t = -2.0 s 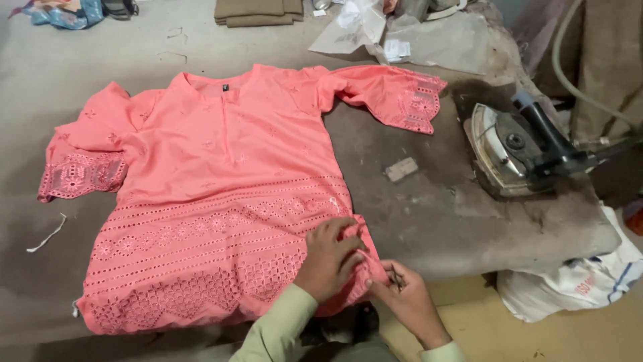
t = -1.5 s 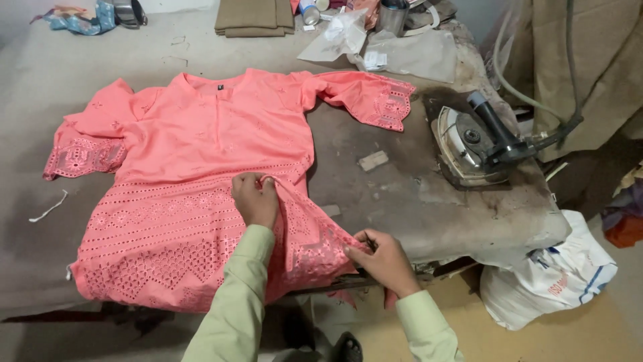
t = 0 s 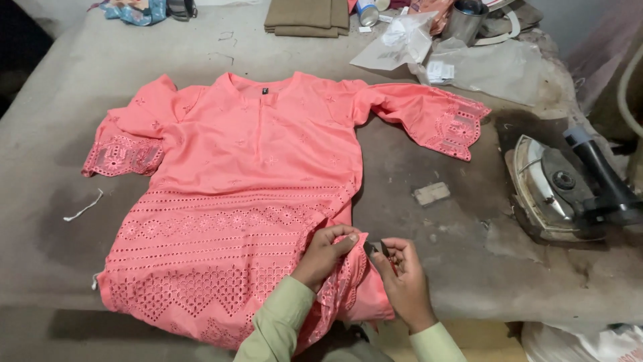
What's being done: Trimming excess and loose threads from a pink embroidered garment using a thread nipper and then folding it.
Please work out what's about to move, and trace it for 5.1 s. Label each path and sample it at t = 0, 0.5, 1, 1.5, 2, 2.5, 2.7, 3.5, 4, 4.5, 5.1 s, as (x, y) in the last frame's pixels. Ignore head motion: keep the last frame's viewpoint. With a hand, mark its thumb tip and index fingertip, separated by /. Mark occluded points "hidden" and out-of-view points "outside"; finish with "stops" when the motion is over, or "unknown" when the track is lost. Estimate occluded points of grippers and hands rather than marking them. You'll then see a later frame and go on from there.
pink embroidered tunic: (251, 191) (255, 192) (255, 190) (259, 191) (260, 193) (249, 188) (248, 182) (240, 175) (235, 172) (243, 181) (238, 181)
small black thread nipper: (378, 249) (372, 249) (373, 242) (373, 243) (368, 280) (347, 260) (325, 262) (317, 245) (318, 225) (305, 225) (288, 225)
left hand: (360, 238)/(365, 236) (358, 239)/(362, 242) (356, 235)/(359, 238) (356, 236)/(359, 239) (358, 192)/(362, 192) (253, 149)/(258, 149) (219, 143)/(218, 141) (211, 140)/(218, 140) (280, 250)/(282, 218) (273, 215)/(277, 213) (271, 222)/(284, 219)
right hand: (377, 256)/(382, 245) (368, 252)/(370, 242) (371, 246)/(374, 237) (370, 246)/(371, 238) (339, 284)/(344, 278) (322, 280)/(331, 268) (305, 276)/(308, 275) (286, 257)/(294, 251) (293, 223)/(303, 216) (315, 204)/(297, 223) (277, 221)/(275, 215)

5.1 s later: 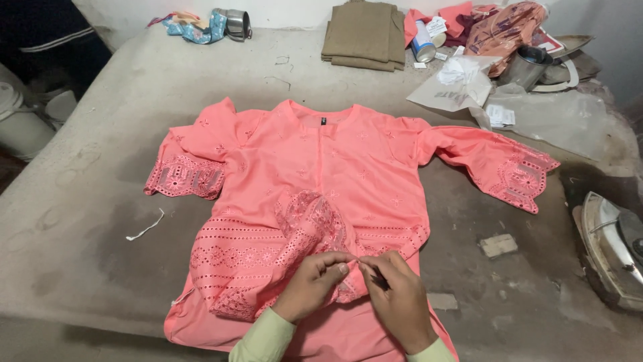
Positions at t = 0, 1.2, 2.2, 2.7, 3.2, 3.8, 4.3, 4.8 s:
pink embroidered tunic: (316, 219) (319, 223) (320, 227) (322, 227) (323, 227) (322, 229) (325, 225) (329, 231)
small black thread nipper: (374, 274) (364, 284) (357, 296) (361, 306) (363, 306) (359, 302) (355, 298) (350, 279)
left hand: (350, 265)/(360, 263) (347, 256)/(348, 256) (351, 288)/(350, 289) (353, 299)/(354, 296) (358, 306)/(360, 304) (360, 304)/(362, 303) (309, 289)/(310, 294) (273, 304)/(273, 306)
right hand: (363, 268)/(360, 261) (357, 285)/(355, 300) (357, 303)/(362, 323) (361, 312)/(357, 319) (362, 313)/(365, 320) (365, 313)/(371, 323) (345, 308)/(343, 288) (329, 284)/(338, 289)

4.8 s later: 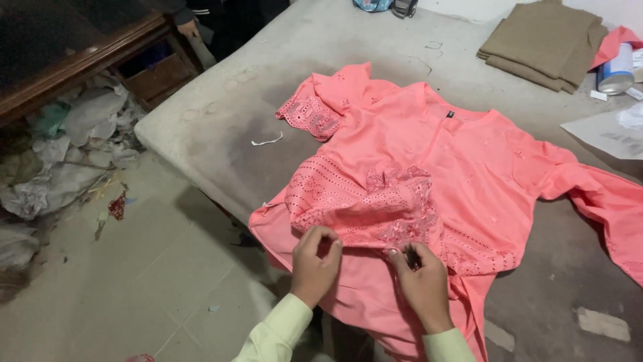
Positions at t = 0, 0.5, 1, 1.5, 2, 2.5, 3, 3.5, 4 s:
pink embroidered tunic: (412, 206) (392, 206) (364, 186) (359, 183) (363, 186) (369, 187) (369, 196) (379, 201) (383, 208)
small black thread nipper: (411, 258) (345, 254) (274, 205) (275, 204) (276, 205) (288, 219) (272, 258) (442, 299) (500, 320)
short white thread scrap: hidden hidden (262, 193) (245, 194) (241, 226) (228, 241) (235, 219) (242, 198) (242, 198)
left hand: (336, 240)/(335, 242) (267, 200)/(267, 189) (258, 195)/(255, 199) (238, 198)/(239, 204) (239, 201)/(242, 207) (246, 218)/(241, 224) (280, 211)/(289, 199) (311, 207)/(320, 190) (465, 294)/(466, 298)
right hand: (390, 252)/(395, 261) (331, 253)/(339, 232) (265, 208)/(272, 209) (269, 207)/(277, 212) (269, 207)/(277, 208) (274, 216)/(290, 212) (263, 249)/(273, 243) (427, 291)/(441, 281) (479, 304)/(467, 302)

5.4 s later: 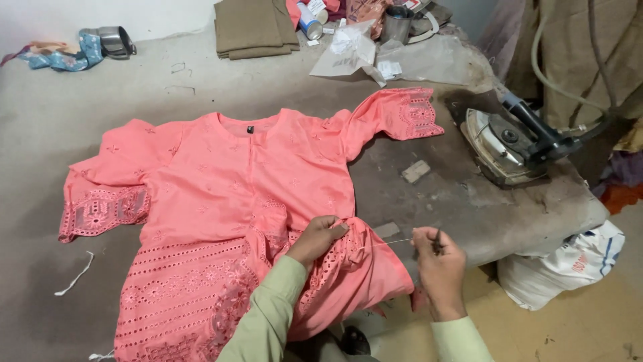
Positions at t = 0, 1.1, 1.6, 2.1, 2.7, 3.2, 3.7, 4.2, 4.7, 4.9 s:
pink embroidered tunic: (251, 226) (251, 226) (248, 232) (251, 234) (254, 234) (261, 237) (294, 259) stops
small black thread nipper: (437, 243) (370, 263) (380, 265) (405, 267) (383, 249) (371, 250) (340, 228) (319, 192) (337, 188) (348, 189)
left hand: (349, 226)/(334, 234) (357, 232)/(344, 240) (353, 238)/(336, 245) (340, 232)/(329, 242) (364, 327)/(375, 317) (275, 265)/(272, 263) (276, 236)/(271, 223) (244, 214)/(238, 202) (229, 205)/(227, 204) (231, 197)/(229, 203)
right hand: (416, 232)/(414, 236) (360, 265)/(364, 269) (364, 263)/(370, 274) (389, 259)/(395, 274) (364, 254)/(377, 260) (366, 267)/(370, 253) (329, 234)/(332, 217) (306, 199)/(315, 186) (320, 192)/(327, 186) (328, 189)/(332, 190)

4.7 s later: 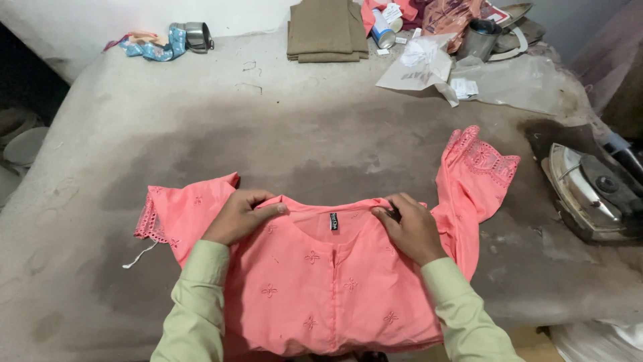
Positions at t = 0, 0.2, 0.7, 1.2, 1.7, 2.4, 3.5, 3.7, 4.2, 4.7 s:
pink embroidered tunic: (337, 274) (337, 278) (330, 319) outside outside hidden hidden hidden hidden hidden
small black thread nipper: (393, 211) (406, 215) (471, 263) outside hidden hidden hidden hidden hidden hidden
left hand: (283, 211)/(281, 210) (290, 207)/(286, 212) (323, 219)/(321, 222) outside/(633, 311) outside unknown
right hand: (374, 213)/(382, 206) (385, 212)/(388, 213) (445, 249)/(446, 251) outside unknown

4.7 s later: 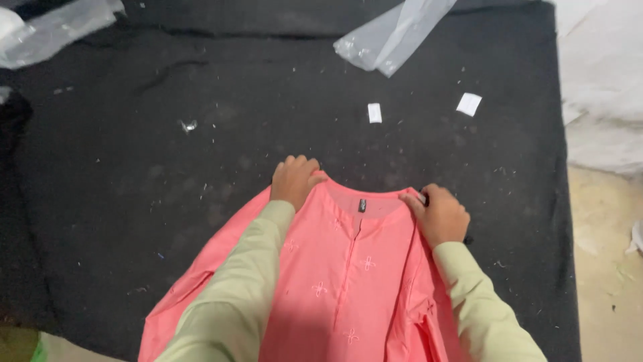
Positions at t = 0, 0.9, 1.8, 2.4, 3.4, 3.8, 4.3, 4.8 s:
pink embroidered tunic: (337, 282) (327, 304) (334, 314) (324, 317) (317, 300) (301, 250) (286, 223) (282, 223)
small black thread nipper: (425, 198) (397, 228) (348, 308) outside (245, 218) (214, 244) (197, 181) (208, 174)
small white tag: hidden hidden hidden hidden hidden (69, 164) (94, 163) (29, 198)
left hand: (326, 177)/(316, 174) (361, 228)/(351, 195) (331, 315)/(339, 288) (213, 300)/(192, 281) (110, 232)/(113, 222) (123, 221)/(133, 196) (114, 165)/(112, 164) (56, 195)/(58, 197)
right hand: (404, 200)/(422, 199) (384, 226)/(406, 205) (336, 315)/(357, 289) outside/(452, 356) (241, 228)/(238, 211) (194, 253)/(216, 229) (190, 186)/(198, 160) (193, 174)/(209, 156)

